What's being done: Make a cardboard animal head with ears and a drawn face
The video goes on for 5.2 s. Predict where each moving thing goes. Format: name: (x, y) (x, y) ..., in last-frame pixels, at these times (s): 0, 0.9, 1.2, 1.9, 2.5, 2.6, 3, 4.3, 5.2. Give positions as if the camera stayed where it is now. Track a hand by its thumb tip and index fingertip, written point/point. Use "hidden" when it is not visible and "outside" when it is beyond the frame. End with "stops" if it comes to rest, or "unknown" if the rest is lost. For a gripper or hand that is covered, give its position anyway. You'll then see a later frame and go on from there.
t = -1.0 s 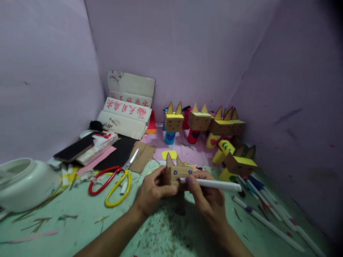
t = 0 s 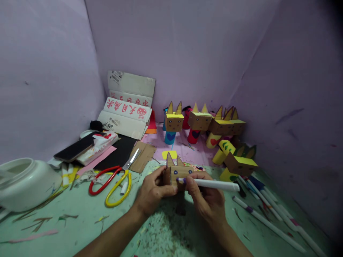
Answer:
cardboard animal head with ears: (179, 175) (180, 175) (180, 176) (180, 176) (180, 176) (180, 176) (180, 176) (179, 173) (175, 169)
white marker with purple tip: (210, 184) (231, 186) (227, 186) (225, 184) (224, 184) (224, 184) (223, 184) (239, 183) (224, 182)
left hand: (178, 190)/(176, 168) (176, 187)/(170, 167) (177, 187)/(172, 168) (176, 187)/(168, 166) (176, 187)/(169, 166) (176, 188)/(170, 167) (176, 188)/(170, 167) (173, 185)/(169, 164) (170, 182)/(166, 162)
right hand: (188, 179)/(186, 183) (208, 177)/(205, 184) (206, 177)/(203, 184) (203, 176)/(201, 182) (201, 177)/(199, 182) (201, 177)/(199, 182) (202, 177)/(199, 183) (218, 168)/(212, 166) (204, 177)/(197, 175)

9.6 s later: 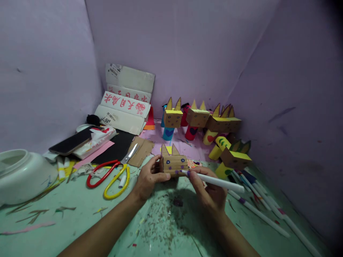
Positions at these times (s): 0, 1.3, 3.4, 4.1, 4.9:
white marker with purple tip: (213, 181) (205, 184) (219, 176) (219, 177) (224, 179)
left hand: (170, 176)/(164, 156) (169, 175)/(164, 156) (165, 181)/(160, 151) (169, 179)/(161, 149) (170, 181)/(162, 152)
right hand: (192, 172)/(189, 174) (187, 175)/(185, 175) (207, 168)/(207, 157) (204, 167)/(206, 157) (201, 167)/(208, 159)

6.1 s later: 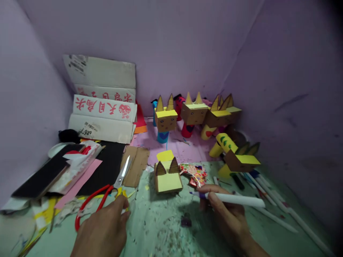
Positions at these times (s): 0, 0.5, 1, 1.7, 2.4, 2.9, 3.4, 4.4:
white marker with purple tip: (229, 198) (227, 205) (216, 219) (218, 213) (230, 196) (233, 195) (236, 198) (232, 232)
white marker cap: (149, 217) (175, 222) (183, 227) (178, 225) hidden hidden (193, 239) (187, 227)
left hand: (122, 211)/(126, 214) (177, 223)/(185, 219) (183, 228)/(196, 225) (177, 228)/(186, 226) unknown
right hand: (209, 190)/(199, 191) (210, 201)/(199, 210) (197, 216)/(193, 227) (197, 213)/(196, 220) (214, 191)/(210, 200) (214, 190)/(211, 199) (216, 191)/(213, 200) (210, 227)/(205, 236)

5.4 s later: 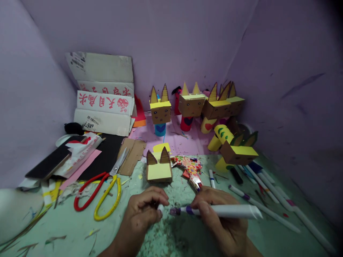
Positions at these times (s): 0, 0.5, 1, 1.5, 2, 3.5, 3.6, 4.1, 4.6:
cardboard animal head with ears: (159, 171) (159, 171) (159, 171) (159, 171) (159, 171) (159, 171) (159, 171) (158, 170) (128, 159)
white marker with purple tip: (221, 211) (217, 211) (219, 196) (203, 216) (198, 203) hidden hidden hidden hidden
white marker cap: (160, 210) (154, 212) (163, 204) (166, 206) (167, 205) hidden hidden hidden hidden
left hand: (161, 215)/(168, 208) (149, 220)/(158, 218) (166, 215)/(173, 198) (164, 208)/(177, 199) (165, 207)/(173, 205) (118, 174)/(123, 191) (129, 172)/(133, 176) (151, 187)/(145, 155) (120, 163)/(122, 158)
right hand: (199, 201)/(194, 214) (195, 203)/(191, 216) (202, 187)/(194, 201) (185, 210)/(180, 217) (183, 200)/(180, 209) (270, 205)/(258, 191) (247, 212)/(239, 189) (168, 181)/(167, 154) (172, 163)/(177, 149)

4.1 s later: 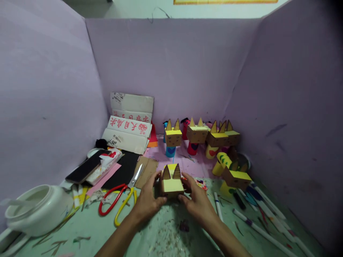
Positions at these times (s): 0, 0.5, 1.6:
cardboard animal head with ears: (172, 185) (150, 172) (175, 183)
left hand: (166, 199)/(162, 171) (144, 174)/(145, 171) (166, 190)/(162, 175)
right hand: (180, 196)/(179, 172) (185, 178)/(188, 169) (185, 184)/(187, 170)

